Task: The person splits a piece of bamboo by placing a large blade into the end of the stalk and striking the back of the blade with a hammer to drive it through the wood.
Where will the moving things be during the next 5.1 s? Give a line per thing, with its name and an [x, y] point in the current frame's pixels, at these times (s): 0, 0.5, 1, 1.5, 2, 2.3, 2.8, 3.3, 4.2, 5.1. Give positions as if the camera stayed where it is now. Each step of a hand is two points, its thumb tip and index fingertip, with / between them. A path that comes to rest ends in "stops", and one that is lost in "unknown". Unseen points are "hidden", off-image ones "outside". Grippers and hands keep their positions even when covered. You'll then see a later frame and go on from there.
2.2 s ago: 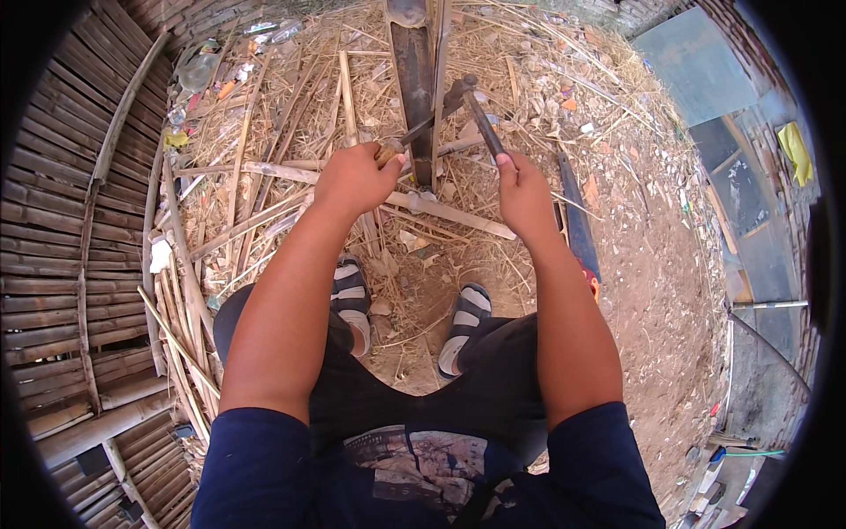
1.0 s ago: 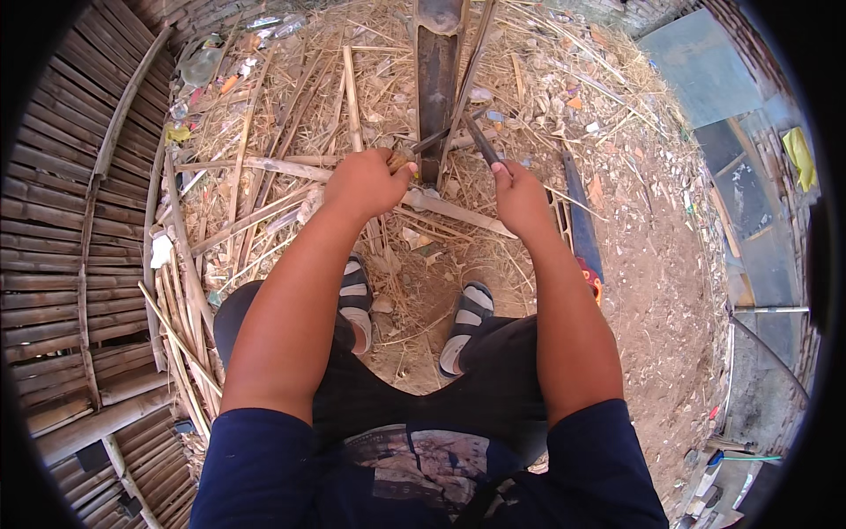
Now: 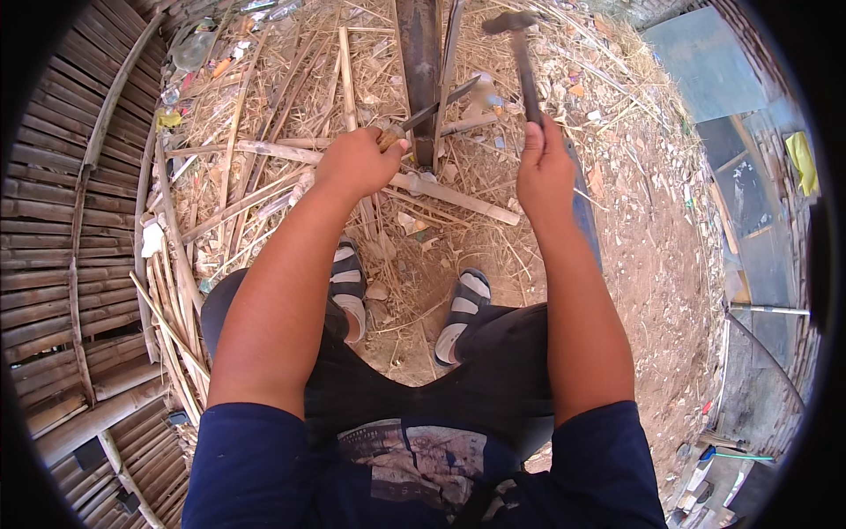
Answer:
machete with wooden handle: [423, 115] [425, 126] [418, 122] [410, 125] [418, 128] [424, 124] [431, 128] [428, 126] [431, 140] [431, 132]
ball-peen hammer: [526, 73] [534, 71] [493, 105] [473, 124] [479, 126] [515, 105] [549, 67] [526, 69] [480, 143] [542, 79]
wide split bamboo stalk: [420, 63] [434, 61] [411, 54] [403, 59] [413, 60] [421, 56] [442, 59] [437, 59] [461, 65] [444, 65]
thin bamboo strip: [448, 63] [466, 61] [443, 54] [431, 59] [444, 61] [454, 56] [474, 59] [471, 58] [509, 61] [480, 62]
left hand: [402, 144]/[377, 147] [407, 152]/[379, 154] [397, 149]/[371, 154] [397, 146]/[372, 153] [403, 151]/[376, 156] [408, 150]/[380, 154] [407, 169]/[385, 161] [394, 166]/[379, 159] [399, 173]/[388, 166] [395, 169]/[386, 163]
right hand: [526, 131]/[531, 125] [537, 124]/[534, 122] [510, 137]/[514, 133] [487, 156]/[493, 156] [490, 153]/[498, 157] [521, 132]/[511, 144] [543, 112]/[537, 120] [522, 114]/[518, 126] [486, 161]/[494, 174] [534, 117]/[526, 133]

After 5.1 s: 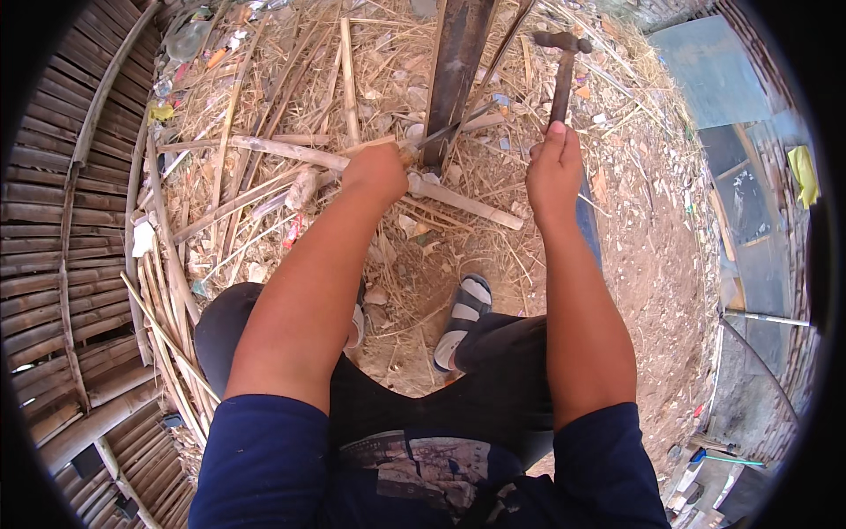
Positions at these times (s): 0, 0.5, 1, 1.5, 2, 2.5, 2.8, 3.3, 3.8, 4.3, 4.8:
ball-peen hammer: [562, 87] [513, 107] [490, 150] [501, 148] [575, 83] [559, 78] [481, 155] [520, 121] [550, 87] [543, 92] [502, 121]
wide split bamboo stalk: [456, 63] [431, 58] [458, 64] [454, 72] [456, 75] [446, 76] [467, 77] [458, 84] [445, 85] [445, 84] [447, 75]
thin bamboo strip: [494, 63] [464, 62] [493, 72] [482, 76] [481, 79] [471, 80] [499, 81] [487, 84] [470, 85] [471, 84] [478, 75]
right hand: [552, 128]/[541, 143] [516, 139]/[516, 151] [496, 167]/[500, 178] [504, 168]/[507, 181] [551, 121]/[546, 132] [546, 112]/[538, 129] [485, 172]/[492, 184] [517, 148]/[518, 166] [528, 126]/[524, 144] [536, 124]/[530, 138] [506, 146]/[508, 162]

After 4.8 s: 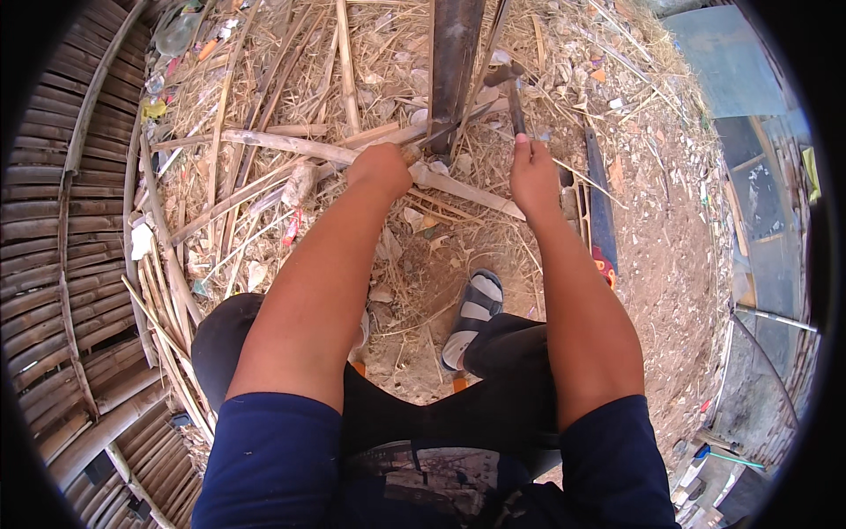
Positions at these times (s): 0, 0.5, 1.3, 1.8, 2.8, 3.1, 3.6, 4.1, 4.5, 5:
machete with wooden handle: [444, 131] [440, 137] [438, 140] [437, 139] [441, 143] [438, 146] [442, 151] [436, 164] [437, 163] [406, 57]
ball-peen hammer: [516, 107] [500, 127] [545, 91] [538, 88] [493, 135] [542, 93] [535, 108] [511, 140] [529, 198] [546, 181]
wide split bamboo stalk: [453, 56] [457, 61] [450, 69] [454, 67] [446, 62] [443, 70] [463, 76] stops
thin bamboo strip: [488, 56] [496, 59] [487, 63] [490, 61] [480, 58] [472, 66] [488, 73] [611, 164] [554, 152] [554, 152]
left hand: [400, 173]/[392, 165] [398, 179]/[393, 171] [397, 182]/[394, 174] [403, 181]/[397, 172] [401, 185]/[395, 178] [403, 181]/[396, 176] [414, 186]/[407, 177] [406, 200]/[397, 196] [416, 201]/[397, 198] [401, 115]/[366, 125]
right hand: [520, 135]/[523, 153] [509, 148]/[514, 164] [535, 128]/[527, 145] [538, 120]/[525, 141] [497, 156]/[503, 172] [523, 126]/[522, 143] [524, 136]/[520, 152] [512, 163]/[500, 173] [533, 178]/[527, 185] [558, 160]/[556, 160]

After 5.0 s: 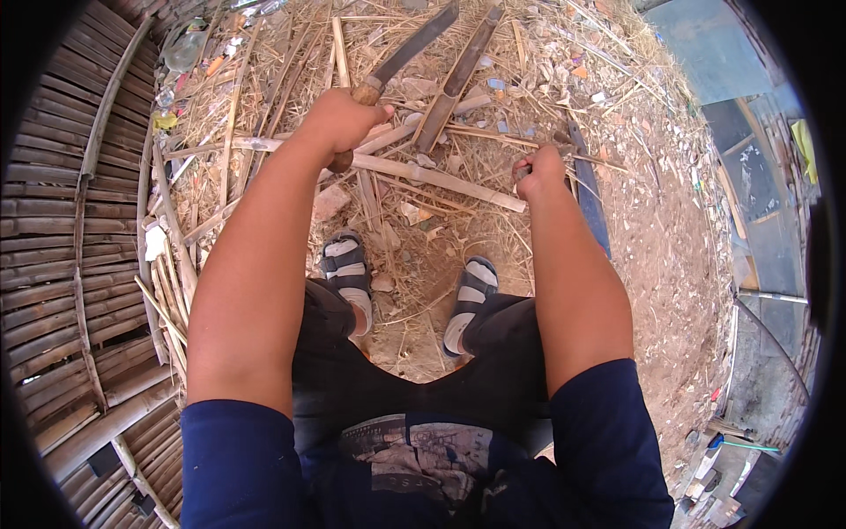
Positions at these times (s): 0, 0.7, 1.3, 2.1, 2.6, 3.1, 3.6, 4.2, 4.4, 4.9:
machete with wooden handle: [391, 65] [228, 66] [220, 73] [310, 23] [331, 7] [304, 22] [271, 21] [217, 5] [271, 4] outside
ball-peen hammer: [527, 168] [462, 122] [476, 114] [503, 76] [441, 105] [432, 90] [404, 25] outside outside outside
wide split bamboo stalk: [459, 77] [455, 74] [462, 77] [411, 72] [371, 100] [354, 108] [355, 107] [370, 21] [364, 26] [341, 24]
left hand: [389, 113]/[361, 124] [255, 106]/[243, 125] [246, 114]/[236, 133] [304, 140]/[290, 133] [365, 166]/[321, 142] [342, 174]/[310, 130] [299, 154]/[280, 135] [213, 178]/[232, 176] [249, 170]/[252, 179] [233, 171]/[241, 180]
right hand: [537, 148]/[536, 148] [432, 149]/[453, 152] [445, 143]/[459, 139] [440, 104]/[465, 114] [366, 137]/[386, 155] [365, 131]/[388, 151] [354, 124]/[377, 86] [359, 15]/[426, 11] [347, 24]/[408, 28] [301, 43]/[365, 10]

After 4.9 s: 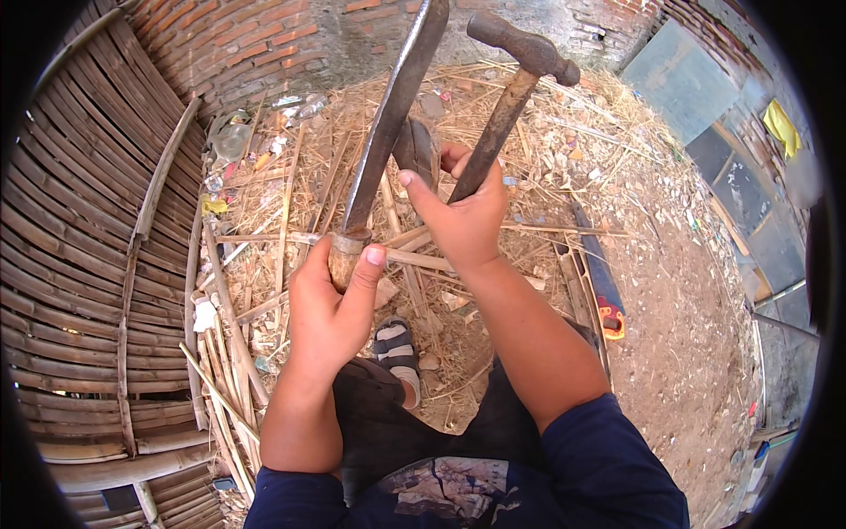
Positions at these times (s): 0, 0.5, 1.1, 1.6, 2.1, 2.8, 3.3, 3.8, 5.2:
machete with wooden handle: [385, 132] [375, 143] [340, 174] [331, 136] [320, 167] [368, 193] [386, 200] [403, 164] [422, 175]
ball-peen hammer: [501, 119] [503, 131] [415, 147] [513, 51] [515, 41] [460, 138] [536, 159] [559, 163] [501, 167]
wide split bamboo stalk: [418, 153] [408, 154] [382, 166] [373, 167] [368, 194] [381, 184] [368, 180] [392, 129] [418, 125]
left hand: [377, 248]/[364, 258] [369, 256]/[361, 258] [346, 256]/[335, 260] [318, 255]/[288, 263] [322, 280]/[301, 297] [368, 261]/[334, 272] [372, 248]/[345, 241] [372, 208]/[347, 197] [392, 217]/[377, 211]
right hand: [411, 171]/[446, 153] [414, 171]/[444, 162] [389, 170]/[416, 170] [528, 138]/[548, 145] [525, 120]/[549, 130] [482, 186]/[502, 187] [541, 202]/[541, 206] [562, 205]/[555, 210] [513, 190]/[516, 198]

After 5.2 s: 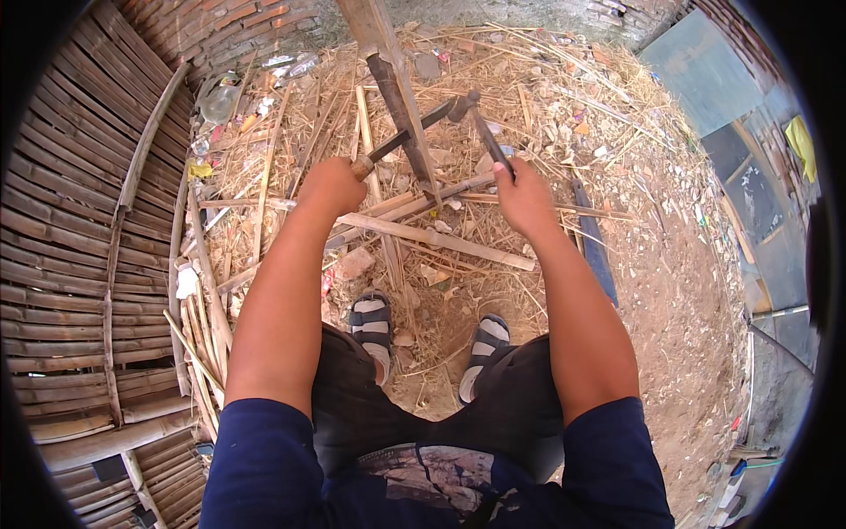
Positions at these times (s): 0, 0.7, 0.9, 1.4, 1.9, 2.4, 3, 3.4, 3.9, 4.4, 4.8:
machete with wooden handle: [397, 142] [407, 155] [401, 160] [417, 168] [396, 175] [384, 187] [396, 192] [423, 188] [428, 187] [421, 189] [414, 194]
ball-peen hammer: [486, 136] [496, 121] [531, 114] [525, 136] [464, 189] [452, 173] [463, 172] [472, 185] [492, 176] [528, 130] [463, 174]
wide split bamboo stalk: [394, 86] [420, 103] [409, 116] [433, 122] [388, 119] [352, 125] [362, 125] [434, 118] [448, 116] [426, 120] [413, 121]
left hand: [361, 187]/[347, 180] [378, 193]/[361, 184] [371, 203]/[352, 191] [386, 208]/[370, 199] [359, 217]/[348, 209] [347, 224]/[340, 218] [361, 229]/[354, 223] [384, 222]/[378, 214] [390, 221]/[386, 215] [383, 225]/[377, 217] [381, 226]/[374, 219]
right hand: [498, 163]/[503, 172] [510, 147]/[512, 164] [543, 145]/[540, 162] [541, 167]/[538, 179] [479, 201]/[488, 209] [464, 198]/[474, 206] [475, 193]/[484, 200] [483, 202]/[490, 209] [501, 201]/[505, 209] [525, 159]/[526, 171] [477, 194]/[486, 201]

